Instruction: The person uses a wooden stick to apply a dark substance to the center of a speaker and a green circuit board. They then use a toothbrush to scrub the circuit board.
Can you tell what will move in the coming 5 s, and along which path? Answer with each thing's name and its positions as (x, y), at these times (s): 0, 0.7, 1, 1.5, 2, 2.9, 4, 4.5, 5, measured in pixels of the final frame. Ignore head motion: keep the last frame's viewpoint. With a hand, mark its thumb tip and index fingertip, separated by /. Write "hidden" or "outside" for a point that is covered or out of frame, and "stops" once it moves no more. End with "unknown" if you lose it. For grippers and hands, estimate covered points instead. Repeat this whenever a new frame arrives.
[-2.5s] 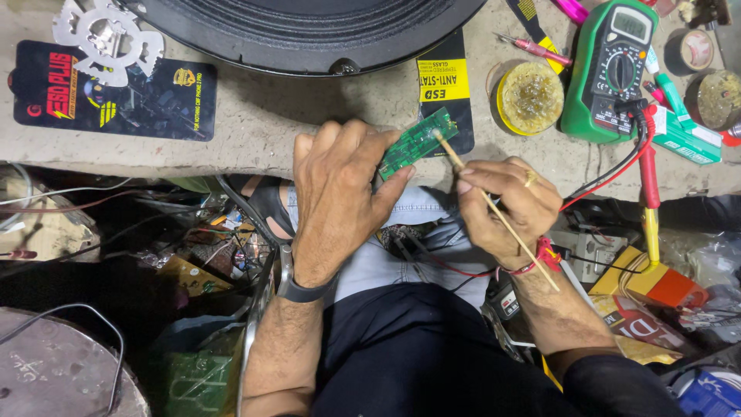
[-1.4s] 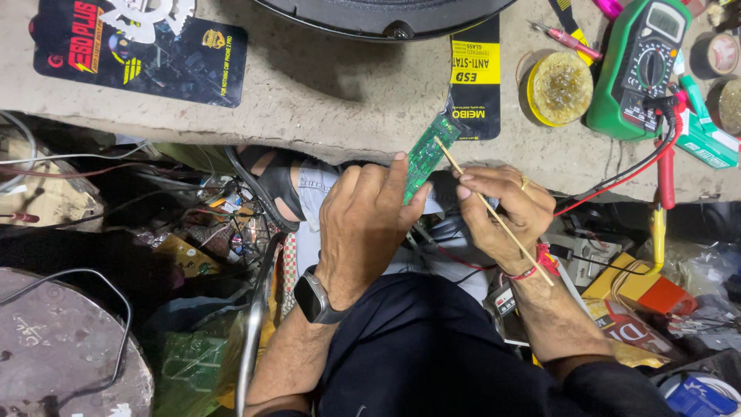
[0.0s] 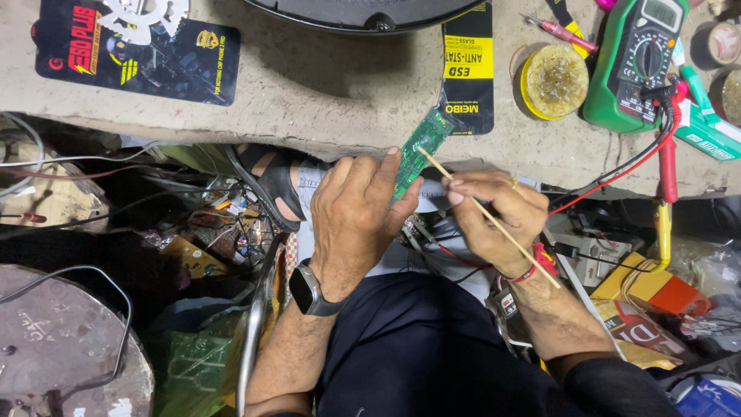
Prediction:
thin wooden stick: (489, 218) (490, 213) (491, 209) (484, 208) (471, 209) (480, 211) (478, 213) (478, 212) (492, 198)

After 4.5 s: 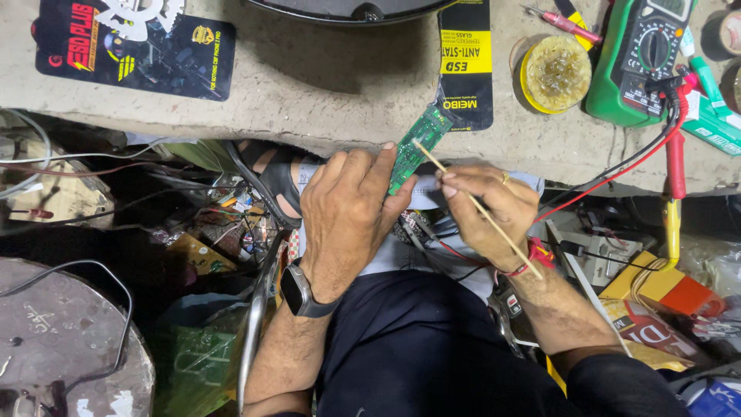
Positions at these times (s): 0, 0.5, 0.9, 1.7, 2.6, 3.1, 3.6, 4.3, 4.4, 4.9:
thin wooden stick: (478, 210) (492, 196) (480, 209) (483, 210) (475, 204) (465, 202) (473, 206) (450, 220) (453, 215) (457, 207)
right hand: (451, 177)/(452, 173) (453, 174)/(455, 169) (452, 176)/(455, 171) (456, 185)/(461, 176) (445, 182)/(452, 175) (447, 179)/(450, 177) (452, 186)/(452, 183) (427, 199)/(426, 204) (427, 195)/(428, 200) (433, 186)/(435, 188)

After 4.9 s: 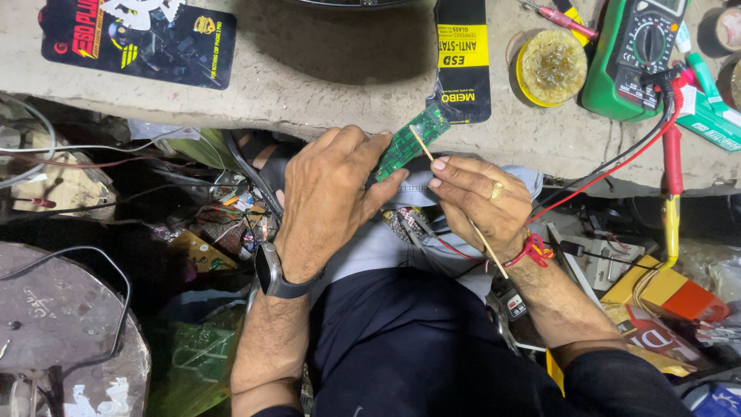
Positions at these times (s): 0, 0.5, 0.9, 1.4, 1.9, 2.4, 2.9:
green circuit board: (411, 141) (410, 141) (409, 140) (410, 142) (406, 141) (402, 135) (433, 106)
thin wooden stick: (459, 202) (488, 188) (486, 186) (468, 195) (465, 195) (476, 205) (630, 186)
left hand: (403, 179)/(386, 135) (401, 178)/(386, 136) (401, 177)/(385, 134) (402, 179)/(384, 135) (399, 178)/(382, 135) (393, 171)/(378, 130) (403, 128)/(411, 76)
right hand: (435, 181)/(438, 182) (458, 167)/(467, 166) (459, 162)/(472, 157) (450, 172)/(452, 172) (450, 180)/(442, 173) (465, 193)/(458, 180) (603, 170)/(617, 164)

